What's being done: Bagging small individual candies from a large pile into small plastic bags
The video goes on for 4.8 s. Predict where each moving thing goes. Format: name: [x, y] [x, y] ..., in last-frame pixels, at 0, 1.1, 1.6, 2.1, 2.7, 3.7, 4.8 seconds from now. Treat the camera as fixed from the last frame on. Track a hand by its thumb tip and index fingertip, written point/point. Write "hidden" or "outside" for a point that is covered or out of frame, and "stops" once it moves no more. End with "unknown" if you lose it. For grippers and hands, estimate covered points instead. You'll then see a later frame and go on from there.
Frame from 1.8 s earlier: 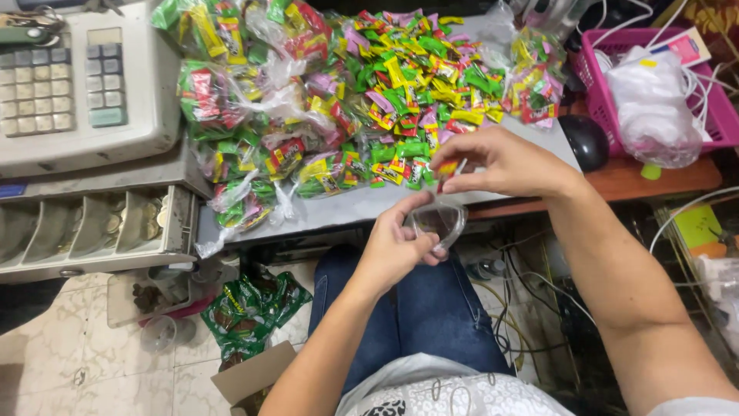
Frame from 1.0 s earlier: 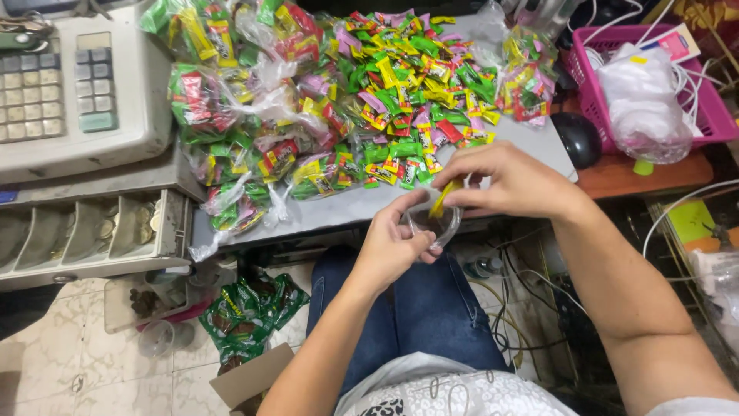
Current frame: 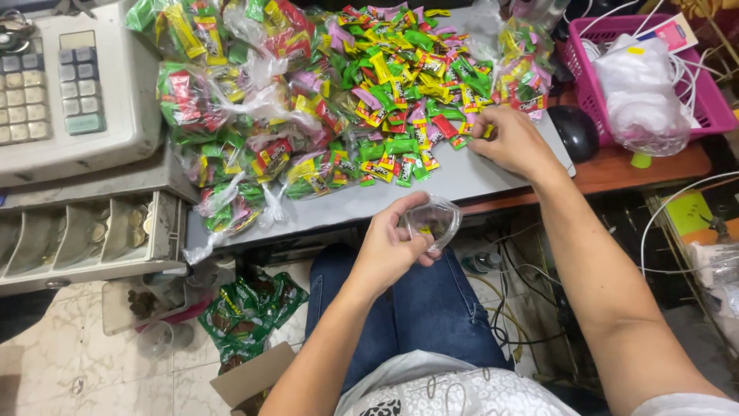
small clear plastic candy bag: [432, 222] [423, 221] [427, 223] [425, 226] [422, 268] [355, 291] [416, 327]
red wrapped candy: [445, 127] [450, 127] [465, 141] hidden hidden hidden hidden
left hand: [434, 237]/[426, 194] [424, 235]/[418, 194] [427, 237]/[421, 194] [427, 238]/[417, 194] [404, 253]/[404, 247] [387, 297]/[398, 304] [405, 299]/[415, 283]
right hand: [474, 146]/[476, 136] [457, 138]/[450, 123] [471, 145]/[470, 138] [422, 218]/[433, 210] [425, 252]/[435, 251] [433, 309]/[451, 297] [416, 285]/[419, 275]

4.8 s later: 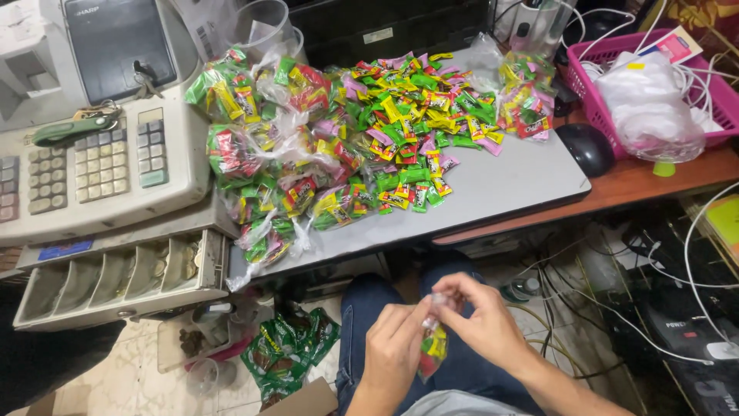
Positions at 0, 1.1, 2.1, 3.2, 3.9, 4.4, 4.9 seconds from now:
small clear plastic candy bag: [432, 343] [421, 303] [444, 235] [511, 75] stops
white pack of plastic bags: [650, 106] [650, 106] [650, 106] [650, 106] [651, 86] stops
left hand: [421, 317]/[429, 300] [426, 310]/[409, 313] [408, 280]/[405, 268] [628, 198]/[632, 186] [633, 162]/[634, 116] [625, 163]/[633, 124] [632, 173]/[648, 143]
right hand: [434, 306]/[436, 295] [431, 311]/[429, 306] [459, 237]/[452, 213] [666, 142]/[655, 125] [646, 125]/[644, 124] [641, 137]/[642, 130] [657, 132]/[675, 131]

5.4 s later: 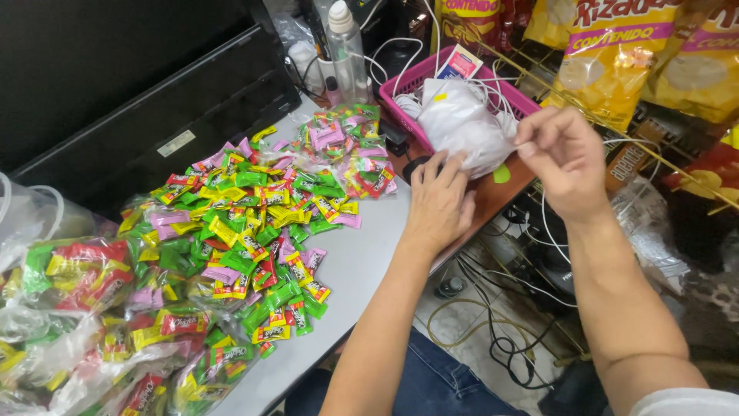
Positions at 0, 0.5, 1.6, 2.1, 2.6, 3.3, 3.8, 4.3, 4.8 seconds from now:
small clear plastic candy bag: hidden [491, 175] [555, 214] [489, 301] [401, 369] [388, 377] outside [378, 396] [356, 406]
white pack of plastic bags: [462, 127] [460, 127] [461, 138] [459, 171] stops
left hand: [469, 198]/[465, 181] [472, 194]/[477, 169] [463, 188]/[457, 169] [412, 332]/[425, 274] [327, 401]/[313, 379] outside/[282, 410] outside outside outside
right hand: [516, 151]/[540, 144] [504, 171]/[489, 165] [671, 165]/[685, 167] [538, 245]/[557, 242] [456, 297]/[470, 276] [449, 331]/[452, 288] outside [401, 373]/[411, 376] [387, 415]/outside

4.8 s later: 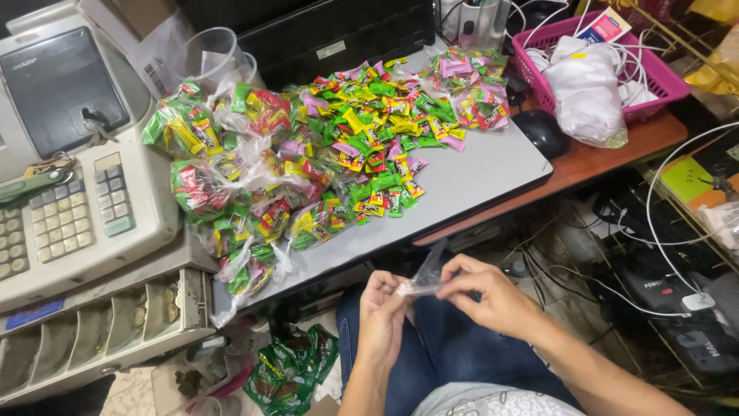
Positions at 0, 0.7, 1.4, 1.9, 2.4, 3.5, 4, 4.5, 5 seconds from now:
small clear plastic candy bag: [462, 67] [462, 67] [462, 44] [139, 29] [119, 63] [144, 59] stops
small clear plastic candy bag: [423, 281] [410, 325] [405, 343] [379, 336] [355, 330] [411, 261] [414, 200] [403, 110] [399, 124]
tied bag of mixed candies: [480, 106] [480, 106] [498, 62] [193, 66] [153, 112] [172, 108] stops
handful of green and yellow candies: hidden hidden hidden hidden hidden hidden hidden [418, 68] [380, 76]
left hand: [411, 290]/[395, 288] [390, 332]/[420, 320] [389, 351]/[421, 337] unknown
right hand: [446, 296]/[437, 300] [489, 123]/[441, 61] [493, 41]/[478, 47] [202, 37]/[181, 31] [142, 82]/[136, 43] [356, 184]/[337, 132] [374, 85]/[382, 72] [410, 67]/[407, 59] [372, 83]/[362, 82]

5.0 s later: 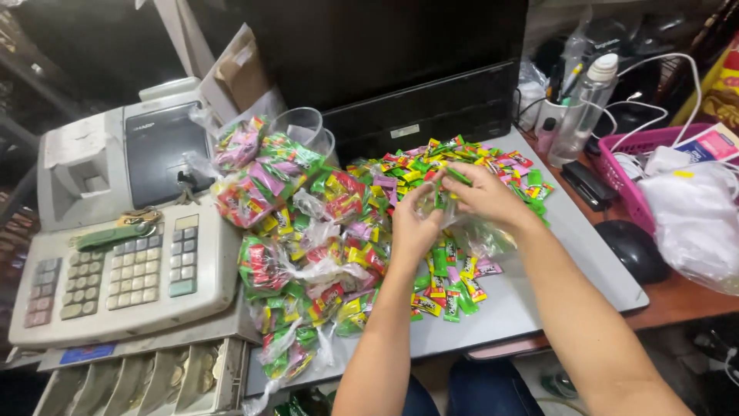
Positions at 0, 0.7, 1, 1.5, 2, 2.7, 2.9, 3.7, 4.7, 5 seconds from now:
small clear plastic candy bag: [462, 222] [465, 222] [467, 213] [465, 217] [458, 224] [461, 204] [460, 203] [454, 217] [452, 198] [452, 197]
handful of green and yellow candies: [450, 176] [452, 193] [448, 192] [455, 189] hidden hidden hidden hidden hidden hidden
red wrapped candies: hidden hidden hidden hidden hidden [486, 128] [462, 146] [443, 179] hidden hidden
yellow wrapped candy: hidden hidden hidden hidden hidden hidden hidden hidden [489, 177] [488, 157]
left hand: [441, 216]/[436, 186] [450, 209]/[433, 178] [456, 211]/[439, 178] [467, 214]/[447, 177] [440, 207]/[449, 189] [448, 197]/[449, 172] [466, 201]/[462, 172] [443, 198]/[438, 169] [445, 193]/[431, 159] [443, 192]/[430, 160]
right hand: [441, 181]/[431, 178] [442, 199]/[438, 191] [451, 164]/[447, 157] [470, 166]/[437, 146] [490, 188]/[491, 176] [496, 149]/[494, 143] [467, 154]/[468, 147] [443, 186]/[455, 202] [487, 186]/[489, 175] [489, 166]/[492, 157]

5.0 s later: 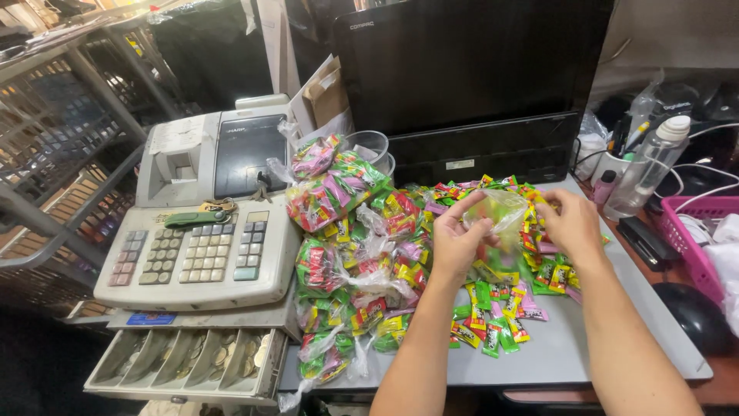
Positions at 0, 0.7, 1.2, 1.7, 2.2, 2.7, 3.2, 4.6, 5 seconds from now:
yellow wrapped candy: [537, 199] [516, 196] hidden hidden hidden hidden hidden hidden hidden
red and yellow wrapped candies: hidden hidden hidden [543, 194] [526, 200] [507, 215] hidden hidden hidden
left hand: [490, 223]/[481, 192] [509, 231]/[498, 194] [503, 224]/[486, 185] [497, 223]/[481, 185] [513, 235]/[503, 193] [506, 233]/[495, 195] [503, 231]/[490, 193] stops
right hand: [537, 207]/[540, 199] [511, 204]/[512, 193] [533, 228]/[537, 214] [542, 198]/[548, 185] [525, 192]/[538, 180] [517, 197]/[519, 185] [535, 227]/[537, 212] [516, 209]/[528, 194] [509, 213]/[510, 194]

